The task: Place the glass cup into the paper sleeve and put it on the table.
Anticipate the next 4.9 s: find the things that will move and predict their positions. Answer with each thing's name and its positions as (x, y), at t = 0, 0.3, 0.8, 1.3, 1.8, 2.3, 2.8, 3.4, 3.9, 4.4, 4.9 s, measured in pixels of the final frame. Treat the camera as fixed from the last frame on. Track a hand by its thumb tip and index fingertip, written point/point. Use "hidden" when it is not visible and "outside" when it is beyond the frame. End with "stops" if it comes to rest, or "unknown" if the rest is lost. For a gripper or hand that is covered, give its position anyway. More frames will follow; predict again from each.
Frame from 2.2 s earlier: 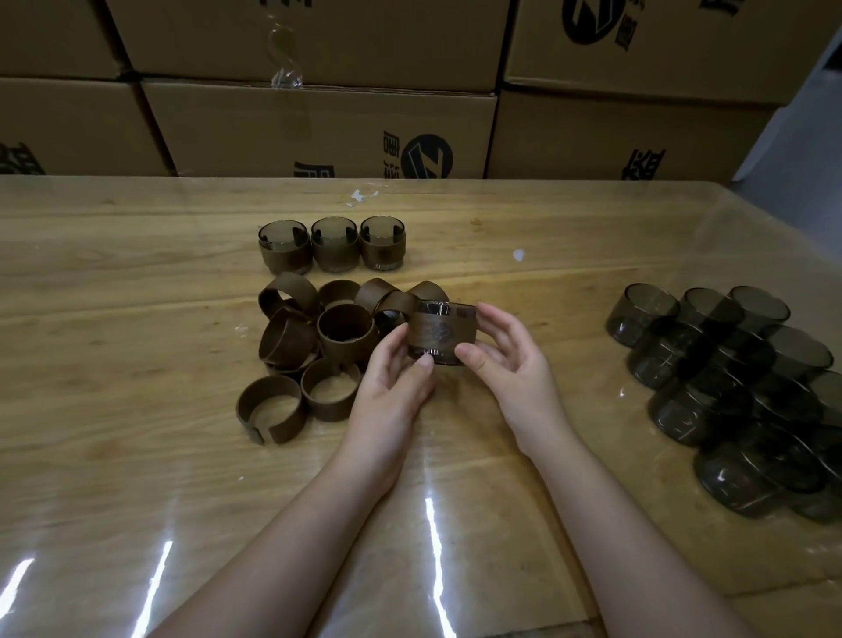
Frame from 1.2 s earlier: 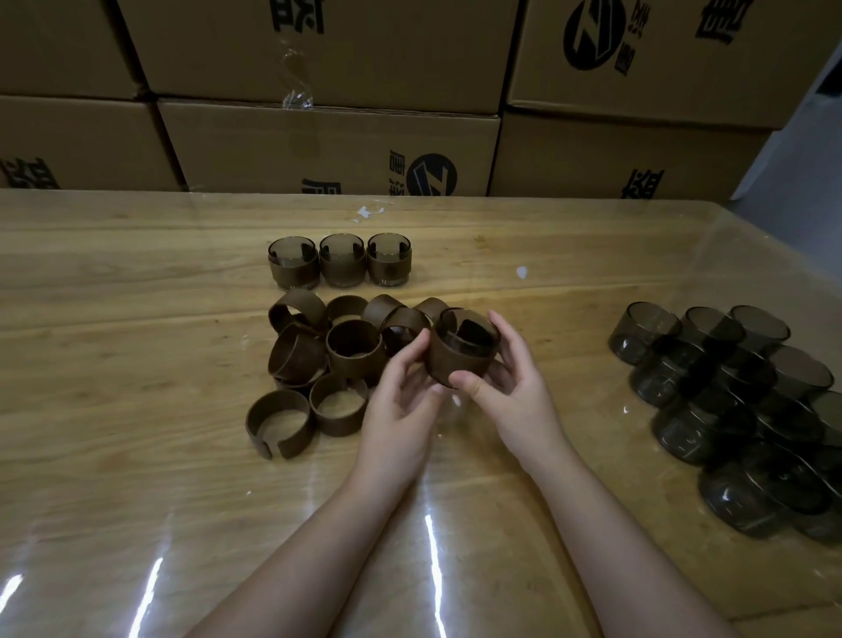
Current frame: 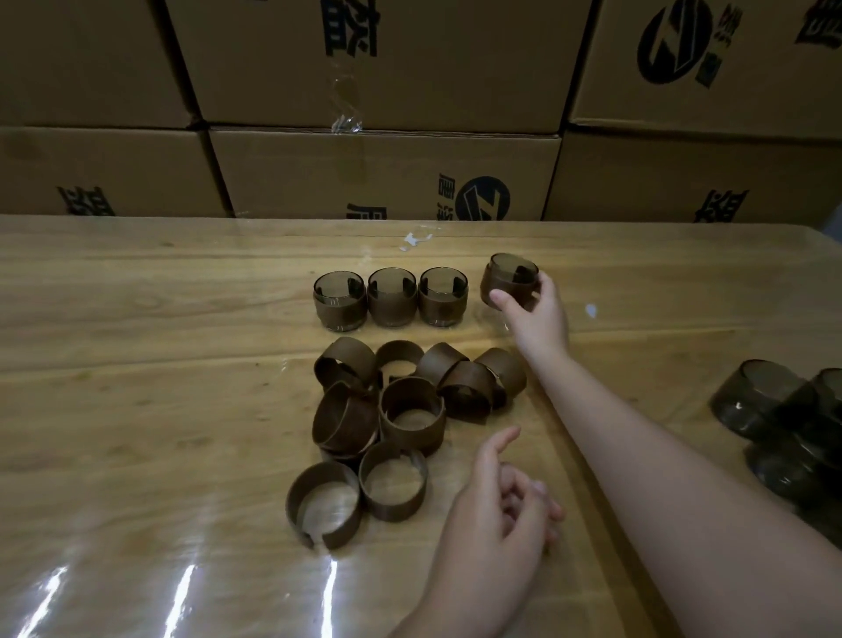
smoked glass cup with brown sleeve: (509, 283) (494, 291) (495, 293) stops
smoked glass cup: (759, 399) (759, 399) (759, 399) (759, 399) (759, 399) (759, 399) (759, 399) (759, 399) (740, 380) (573, 380) (524, 434)
left hand: (549, 489)/(536, 423) (548, 491)/(535, 426) (544, 488)/(538, 429) (539, 482)/(538, 431) (532, 482)/(538, 437) (525, 472)/(550, 470) (521, 465)/(549, 483) (527, 469)/(550, 488) (532, 470)/(555, 491) (517, 454)/(531, 434) (529, 441)/(507, 406)
right hand: (495, 291)/(533, 268) (481, 301)/(518, 263) (481, 305)/(519, 267) (481, 307)/(518, 269) (516, 322)/(537, 281) (572, 411)/(557, 407) (561, 447)/(546, 450) (664, 409)/(700, 353) (680, 407)/(704, 381) (577, 427)/(592, 405) (549, 441)/(552, 457)

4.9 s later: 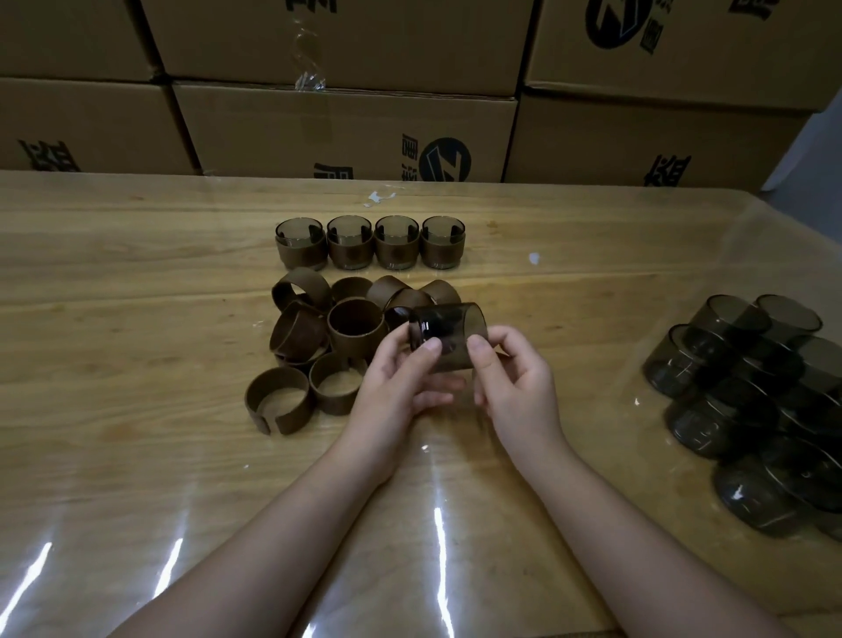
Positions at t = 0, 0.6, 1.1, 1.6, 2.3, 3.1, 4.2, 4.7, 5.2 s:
smoked glass cup: (447, 337) (438, 330) (427, 322) (425, 316) (429, 314) (432, 317) (423, 313) (442, 329) (420, 313)
left hand: (445, 335)/(438, 320) (424, 326)/(441, 325) (377, 316)/(450, 336) (421, 331)/(414, 317) (440, 349)/(410, 303) (426, 331)/(425, 317) (413, 325)/(414, 315) (438, 340)/(432, 324) (401, 317)/(413, 318)
right hand: (467, 342)/(465, 350) (470, 331)/(458, 303) (447, 345)/(453, 297) (451, 348)/(447, 314) (461, 346)/(467, 293) (444, 353)/(460, 288) (470, 335)/(451, 310) (462, 338)/(466, 285) (470, 334)/(452, 305)

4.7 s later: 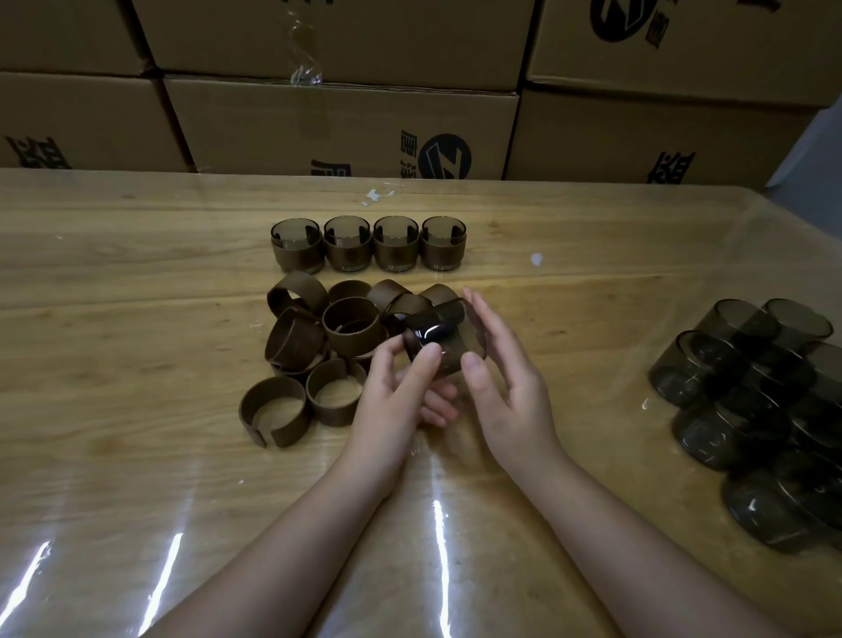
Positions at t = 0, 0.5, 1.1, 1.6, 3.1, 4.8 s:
smoked glass cup: (445, 338) (421, 322) (451, 342) (459, 343) (455, 345) (448, 379)
left hand: (440, 351)/(434, 332) (402, 328)/(414, 325) (432, 333)/(446, 330) (439, 358)/(420, 305) (457, 366)/(423, 314) (466, 381)/(438, 336)
right hand: (465, 349)/(470, 293) (473, 345)/(455, 314) (468, 345)/(468, 297) (468, 355)/(479, 305) (468, 350)/(473, 313) (467, 341)/(438, 342)

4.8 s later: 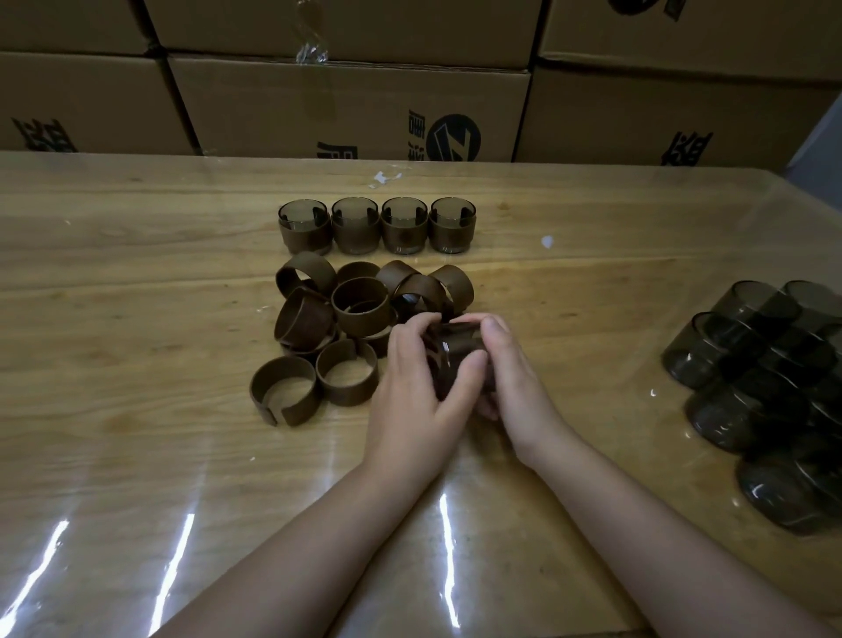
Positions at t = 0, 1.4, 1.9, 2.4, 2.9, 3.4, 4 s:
smoked glass cup: (459, 358) hidden hidden hidden (439, 333) (455, 349) (458, 350)
brown paper sleeve: (286, 391) (286, 391) (337, 337) (392, 279) (484, 331) (479, 341) (478, 349)

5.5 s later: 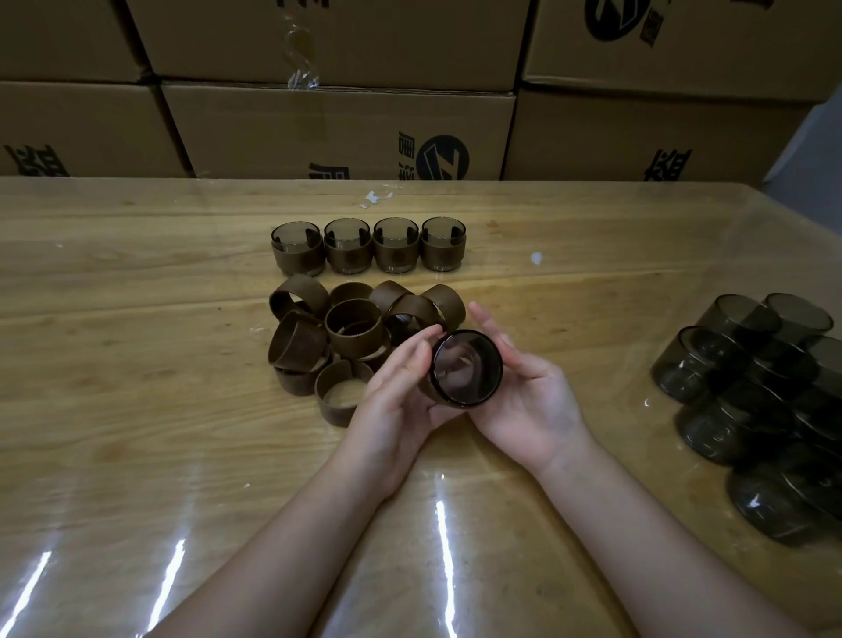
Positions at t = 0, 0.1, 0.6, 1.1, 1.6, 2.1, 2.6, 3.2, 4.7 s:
smoked glass cup: (462, 368) (452, 361) (471, 344) (456, 343) (458, 347) (455, 346) (451, 333) (453, 343) (438, 326)
brown paper sleeve: (454, 370) (445, 364) (471, 346) (456, 346) (458, 348) (455, 346) (451, 334) (453, 344) (438, 327)
left hand: (433, 342)/(447, 326) (427, 338)/(428, 318) (444, 360)/(436, 320) (437, 351)/(432, 308) (442, 347)/(436, 311) (438, 346)/(430, 305) (451, 353)/(423, 307) (444, 357)/(429, 305) (428, 351)/(405, 306)
right hand: (486, 342)/(462, 307) (476, 335)/(450, 312) (495, 326)/(471, 294) (475, 333)/(456, 303) (476, 330)/(455, 307) (471, 334)/(453, 308) (457, 345)/(471, 290) (458, 345)/(460, 297) (435, 355)/(455, 307)

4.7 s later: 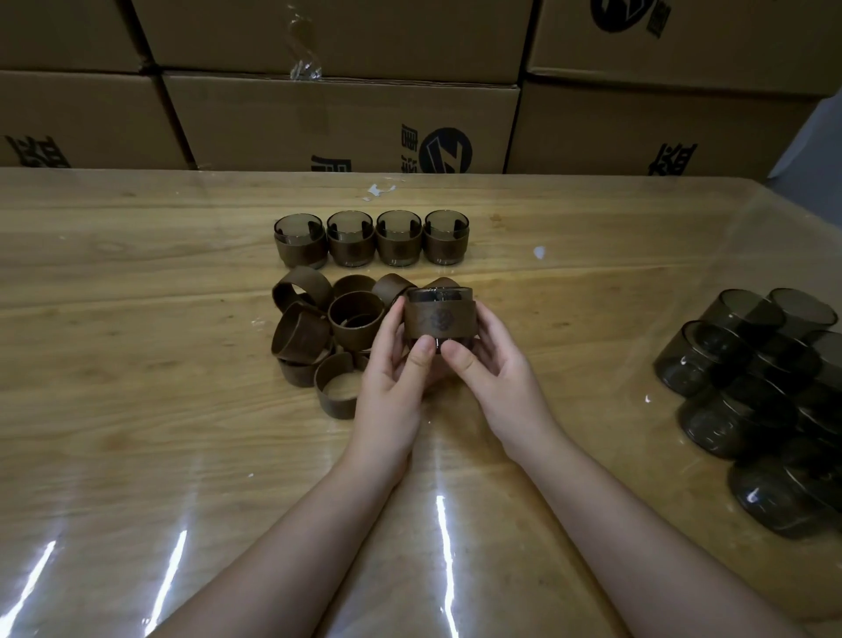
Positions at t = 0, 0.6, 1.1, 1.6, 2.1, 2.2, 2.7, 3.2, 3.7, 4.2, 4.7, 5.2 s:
smoked glass cup: (441, 318) (454, 308) (453, 325) (456, 317) (451, 323) (450, 326) (477, 307) (504, 263) (456, 262) stops
brown paper sleeve: (441, 320) (452, 319) (453, 328) (454, 325) (449, 326) (449, 328) (475, 308) (502, 265) (457, 270) stops
left hand: (431, 343)/(409, 298) (446, 351)/(420, 296) (460, 370)/(419, 311) (449, 363)/(425, 308) (449, 362)/(421, 310) (450, 362)/(420, 309) (466, 379)/(477, 359) (476, 382)/(493, 384) stops
right hand: (438, 347)/(459, 299) (448, 356)/(475, 283) (444, 364)/(466, 286) (438, 343)/(468, 310) (440, 339)/(469, 303) (443, 340)/(476, 287) (470, 331)/(495, 296) (493, 273)/(531, 250) (454, 280)/(477, 242) (459, 278)/(482, 240) (468, 276)/(480, 237) (460, 279)/(461, 251)

